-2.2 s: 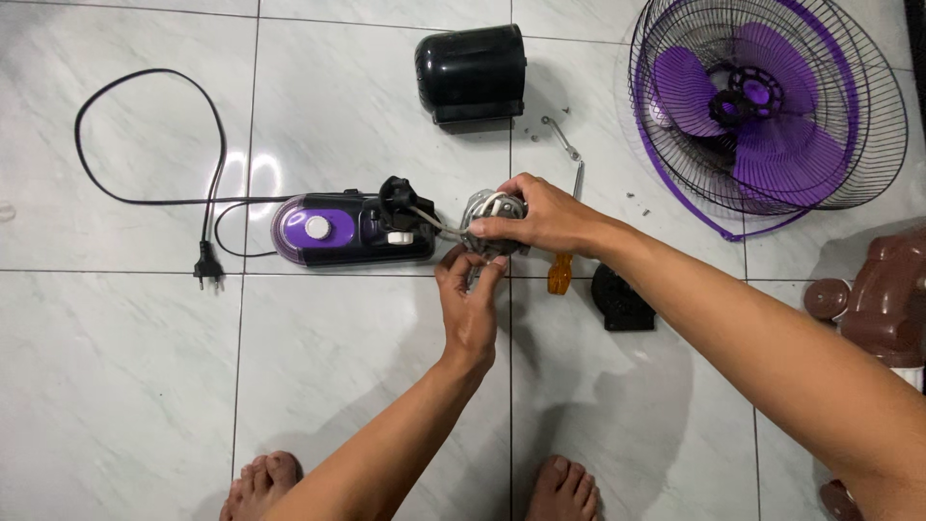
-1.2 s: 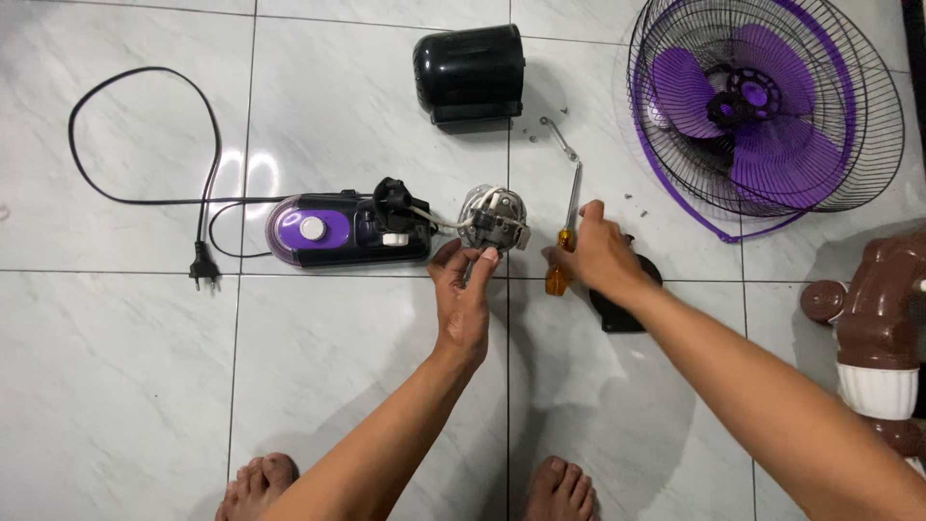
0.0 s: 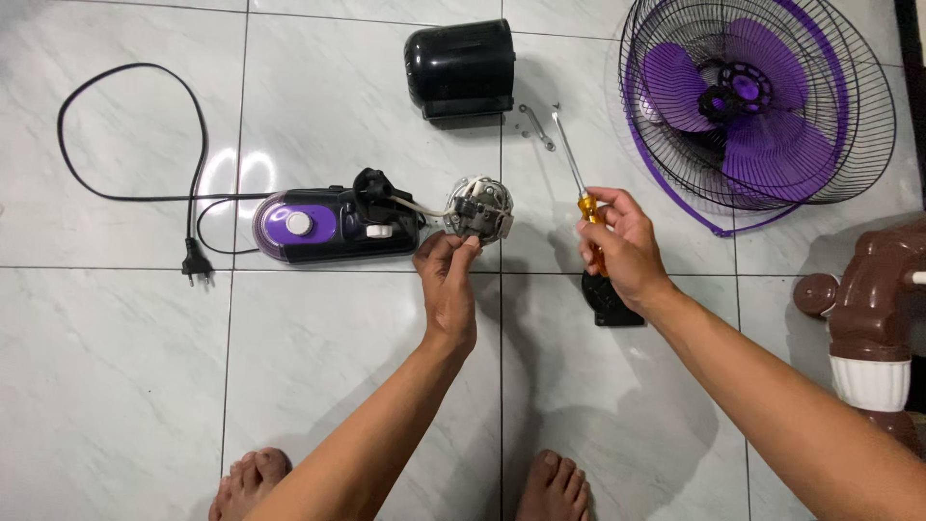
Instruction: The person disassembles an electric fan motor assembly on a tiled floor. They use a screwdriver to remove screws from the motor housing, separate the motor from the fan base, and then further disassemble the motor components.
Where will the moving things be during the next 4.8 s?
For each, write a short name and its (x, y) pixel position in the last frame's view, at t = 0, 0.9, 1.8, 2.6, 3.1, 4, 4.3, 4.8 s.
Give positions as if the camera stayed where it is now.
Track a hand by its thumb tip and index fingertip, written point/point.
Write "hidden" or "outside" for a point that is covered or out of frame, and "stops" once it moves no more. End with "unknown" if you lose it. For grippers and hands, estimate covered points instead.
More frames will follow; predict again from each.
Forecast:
metal fan motor with white wires: (479, 210) (479, 214) (479, 230) stops
orange-handled screwdriver: (584, 200) (644, 137) (588, 188) (571, 170) (566, 166) (552, 165) stops
left hand: (473, 240)/(473, 244) (467, 242)/(464, 244) (460, 268)/(463, 270) stops
right hand: (581, 226)/(584, 195) (692, 146)/(667, 145) (611, 165)/(616, 157) (582, 150)/(630, 106) (575, 148)/(624, 96) (601, 110)/(599, 86) (604, 94)/(592, 84) (603, 93)/(591, 78)

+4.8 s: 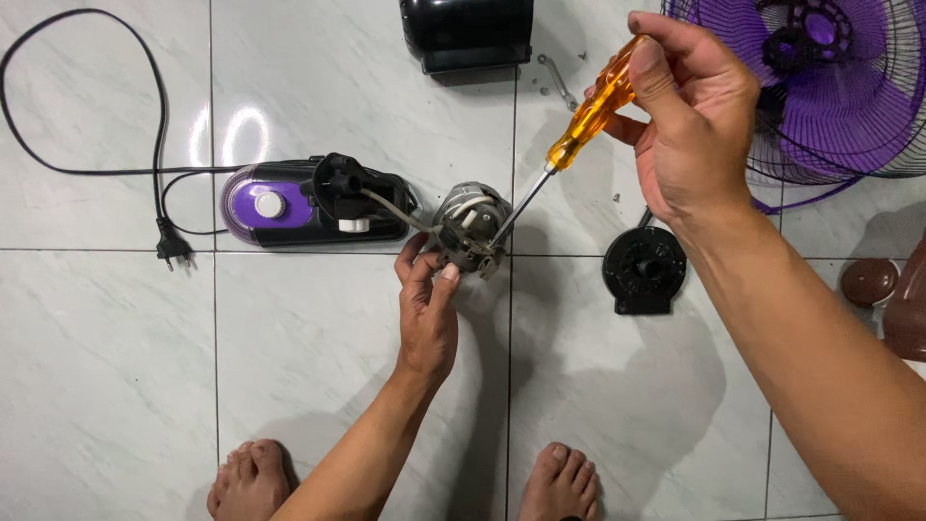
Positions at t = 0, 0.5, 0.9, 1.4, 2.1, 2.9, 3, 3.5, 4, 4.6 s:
metal fan motor with white wires: (472, 226) (472, 226) (474, 225) (473, 225) (476, 222) (468, 221) (470, 216) (477, 224) (475, 218) (473, 203)
left hand: (453, 270)/(465, 264) (452, 270)/(465, 255) (451, 269)/(463, 258) (454, 270)/(464, 263) (456, 269)/(469, 256) (447, 263)/(456, 247) (450, 253)/(450, 234) (456, 264)/(449, 232) (454, 258)/(449, 222) (448, 245)/(462, 221)
right hand: (646, 53)/(631, 27) (645, 50)/(630, 24) (649, 42)/(629, 21) (651, 28)/(627, 24) (649, 30)/(629, 14) (647, 26)/(624, 4) (642, 15)/outside (634, 8)/outside (671, 22)/(652, 2) (680, 69)/(677, 39)

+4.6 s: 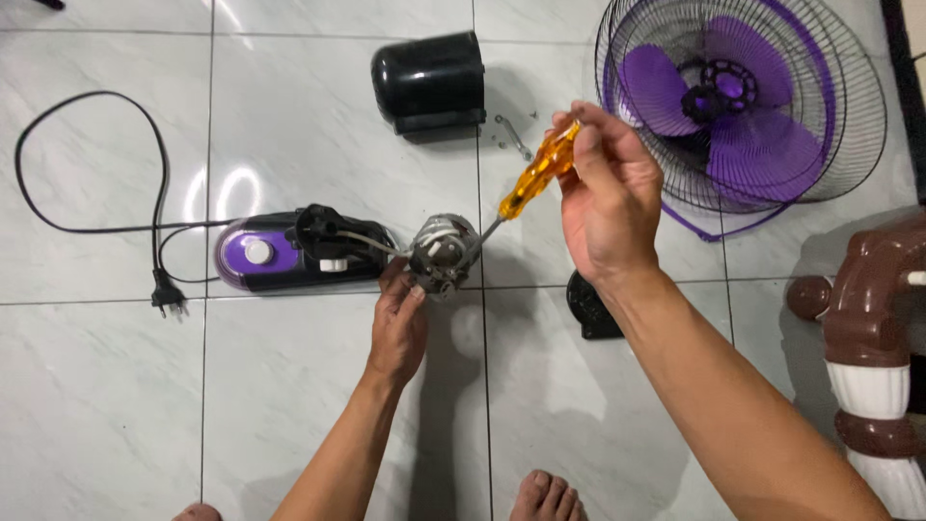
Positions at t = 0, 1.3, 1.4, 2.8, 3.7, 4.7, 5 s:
orange-handled screwdriver: (514, 204) (537, 218) (530, 216) (552, 234) (521, 259) stops
left hand: (420, 290)/(434, 270) (421, 291)/(421, 255) (422, 292)/(421, 255) (409, 293)/(423, 268) stops
right hand: (584, 140)/(580, 119) (596, 143)/(584, 123) (596, 137)/(580, 126) (572, 200)/(575, 190) (524, 229)/(569, 214) (461, 319)/(459, 317) (448, 317)/(463, 294)

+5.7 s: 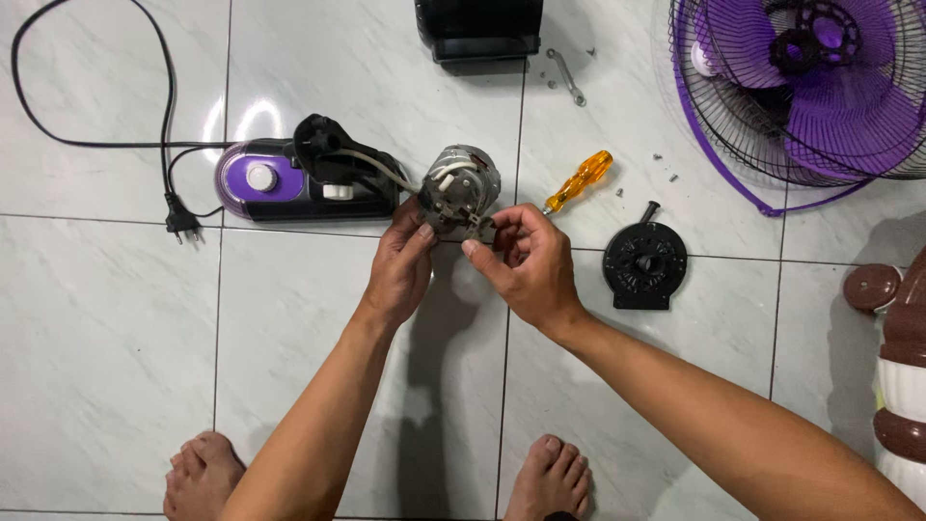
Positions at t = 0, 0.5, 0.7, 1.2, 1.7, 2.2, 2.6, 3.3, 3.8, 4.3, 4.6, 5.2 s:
metal fan motor with white wires: (459, 188) (458, 185) (460, 185) (465, 181) (466, 172) (460, 172) (460, 165) (456, 163) (454, 159) (452, 158) (448, 154) (447, 152)
orange-handled screwdriver: (556, 201) (556, 201) (556, 201) (556, 201) (550, 200) (582, 188) (614, 86) (528, 92) (441, 138) (342, 161) (327, 162) (312, 166)
small black motor capacitor: (485, 230) (505, 226) (513, 224) (506, 219) (506, 207) (505, 204) (507, 197) (503, 191) (503, 186) (503, 179) (500, 171) (500, 169)
left hand: (429, 227)/(439, 196) (428, 227)/(437, 194) (431, 227)/(440, 193) (436, 222)/(444, 197) (440, 214)/(446, 205) (442, 208)/(453, 208) (445, 200)/(451, 212) (445, 197)/(447, 215) (444, 192)/(451, 209) (440, 190)/(447, 207) (439, 188)/(443, 204) (439, 184)/(446, 198)
right hand: (467, 248)/(489, 231) (507, 244)/(508, 218) (518, 242)/(514, 217) (512, 244)/(505, 203) (553, 176)/(609, 145) (592, 153)/(620, 123) (644, 55)/outside (547, 79)/(676, 11) (485, 140)/(532, 85) (422, 162)/(457, 120) (416, 144)/(445, 128) (404, 143)/(422, 103)

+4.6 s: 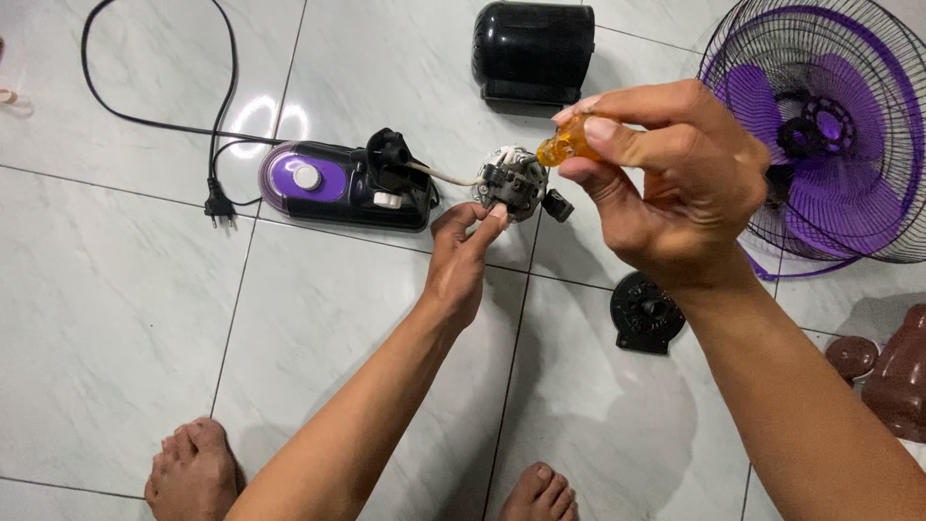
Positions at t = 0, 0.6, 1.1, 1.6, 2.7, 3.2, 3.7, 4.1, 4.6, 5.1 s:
orange-handled screwdriver: (560, 148) (557, 145) (562, 144) (569, 140) (573, 129) (568, 135) (571, 139) (574, 140) (574, 141) (583, 136)
right hand: (558, 158)/(591, 148) (557, 154)/(580, 126) (563, 145)/(572, 130) (570, 140)/(584, 121) (574, 136)/(590, 115) (566, 137)/(580, 132) (571, 143)/(575, 124) (561, 157)/(578, 134) (570, 146)/(578, 131) (585, 143)/(600, 123)

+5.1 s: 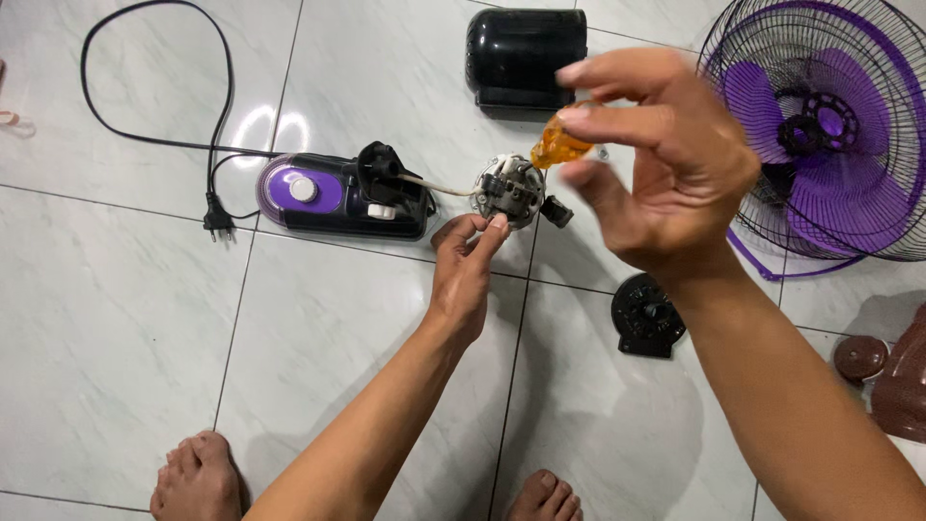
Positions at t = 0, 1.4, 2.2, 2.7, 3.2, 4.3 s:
orange-handled screwdriver: (553, 146) (559, 140) (555, 145) (559, 140) (559, 139) (624, 109)
right hand: (558, 152)/(572, 131) (558, 165)/(581, 125) (568, 158)/(568, 126) (583, 136)/(578, 118) (582, 136)/(578, 114) (604, 122)/(714, 55)

